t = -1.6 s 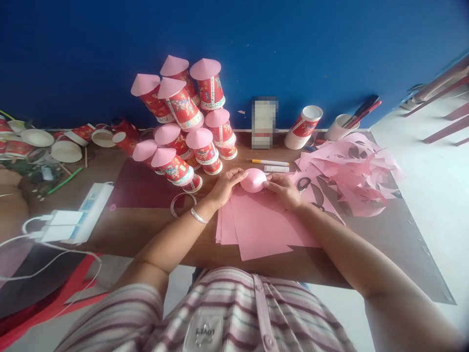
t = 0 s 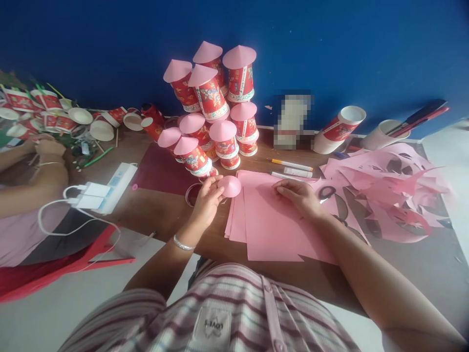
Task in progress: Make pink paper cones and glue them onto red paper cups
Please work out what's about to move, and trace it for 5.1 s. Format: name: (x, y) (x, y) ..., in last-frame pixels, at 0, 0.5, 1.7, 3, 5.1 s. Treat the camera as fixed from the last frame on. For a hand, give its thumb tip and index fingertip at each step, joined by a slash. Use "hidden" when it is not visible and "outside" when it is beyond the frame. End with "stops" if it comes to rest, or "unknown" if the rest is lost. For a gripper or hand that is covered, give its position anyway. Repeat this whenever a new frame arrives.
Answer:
red patterned paper cup: (347, 121) (347, 121) (347, 121) (347, 121) (366, 110)
left hand: (226, 186)/(221, 178) (222, 193)/(218, 184) (232, 185)/(227, 175) (242, 205)/(255, 194) (332, 146)/(329, 126)
right hand: (277, 187)/(275, 192) (277, 187)/(275, 192) (277, 187)/(276, 192) (274, 194)/(271, 196) (365, 102)/(365, 75)

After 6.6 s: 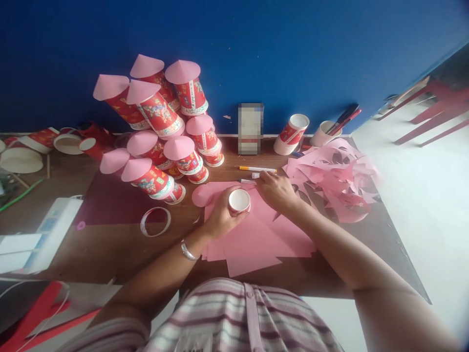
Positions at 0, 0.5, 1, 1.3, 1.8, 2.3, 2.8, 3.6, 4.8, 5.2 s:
red patterned paper cup: (239, 203) (241, 205) (243, 206) (243, 206) (243, 206) (243, 206) (243, 206) (243, 206) (243, 211) (263, 188)
white marker with teal end: (255, 181) (264, 170) (259, 175) (255, 181) (254, 184) (256, 186) (256, 186) (266, 178) (253, 190) (282, 169)
light blue marker cap: (245, 181) (258, 187) (242, 184) (237, 188) (237, 189) (238, 193) (237, 194) (229, 186) (237, 193) (246, 201)
left hand: (247, 210)/(242, 188) (230, 204)/(240, 184) (231, 187)/(241, 183) (237, 190)/(236, 183) (237, 191)/(237, 189) (235, 195)/(237, 194) (234, 196)/(235, 195) (230, 190)/(229, 186) (238, 197)/(239, 194) (244, 201)/(245, 200)
right hand: (261, 183)/(260, 187) (260, 172)/(263, 175) (262, 173)/(262, 176) (254, 178)/(252, 178) (255, 178)/(249, 184) (258, 179)/(251, 186) (258, 180)/(251, 186) (268, 174)/(264, 176) (239, 227)/(238, 202) (273, 171)/(274, 163)

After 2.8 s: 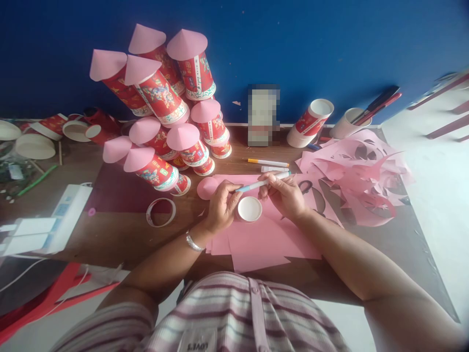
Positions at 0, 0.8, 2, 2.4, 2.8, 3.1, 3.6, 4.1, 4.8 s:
red patterned paper cup: (249, 209) (249, 209) (250, 210) (274, 185) (279, 179) (282, 181) (273, 202) (267, 202) (258, 199)
white marker with teal end: (265, 182) (278, 173) (262, 185) (297, 163) (303, 161) (303, 161) (283, 172) (276, 175) (276, 174)
light blue marker cap: (244, 189) (235, 180) (244, 187) (253, 196) (252, 195) (251, 190) (250, 175) stops
left hand: (241, 192)/(242, 190) (237, 184)/(236, 180) (245, 192)/(245, 188) (251, 196)/(252, 195) (246, 196)/(251, 192) (244, 193)/(250, 189) (244, 177)/(250, 170) (258, 208)/(256, 185) (259, 211)/(262, 185)
right hand: (269, 175)/(260, 182) (280, 169)/(276, 171) (245, 224)/(245, 198) (286, 166)/(288, 156) (294, 160)/(295, 152) (296, 161)/(293, 154) (270, 184)/(270, 170) (263, 192)/(263, 174) (259, 191)/(260, 172)

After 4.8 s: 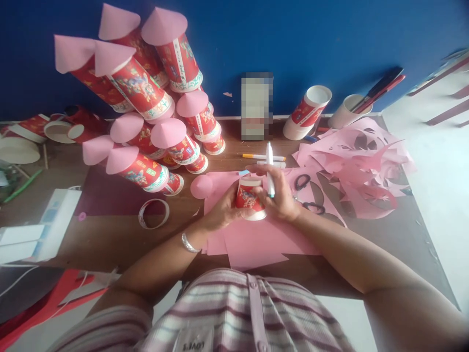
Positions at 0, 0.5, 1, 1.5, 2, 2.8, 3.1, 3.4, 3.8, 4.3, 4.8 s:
red patterned paper cup: (251, 198) (234, 184) stops
white marker with teal end: (270, 170) (281, 171) (270, 188) (273, 205) (275, 210) (272, 210) (270, 194) (274, 200) (272, 190) (271, 190) (265, 194)
left hand: (254, 210)/(257, 182) (224, 178)/(240, 174) unknown
right hand: (254, 189)/(253, 169) (282, 162)/(274, 174) (266, 181)/(256, 188) (251, 205)/(252, 202) (250, 204)/(251, 207) (249, 203)/(250, 204) (249, 194)/(249, 192) (244, 200)/(250, 201) (251, 190)/(255, 192) (251, 195)/(252, 192) (247, 198)/(252, 195)

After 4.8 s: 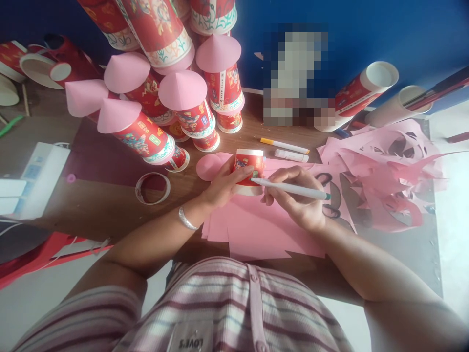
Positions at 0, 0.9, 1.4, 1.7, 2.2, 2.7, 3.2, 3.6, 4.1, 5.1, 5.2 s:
white marker with teal end: (292, 189) (293, 206) (295, 195) (289, 182) (289, 173) (289, 177) (296, 199) (293, 205) stops
right hand: (268, 189)/(274, 187) (263, 195)/(273, 199) (270, 195)/(275, 196) (276, 184)/(275, 185) (286, 170)/(283, 173) (284, 179)/(284, 179) (273, 193)/(279, 196) (272, 198)/(275, 201) stops

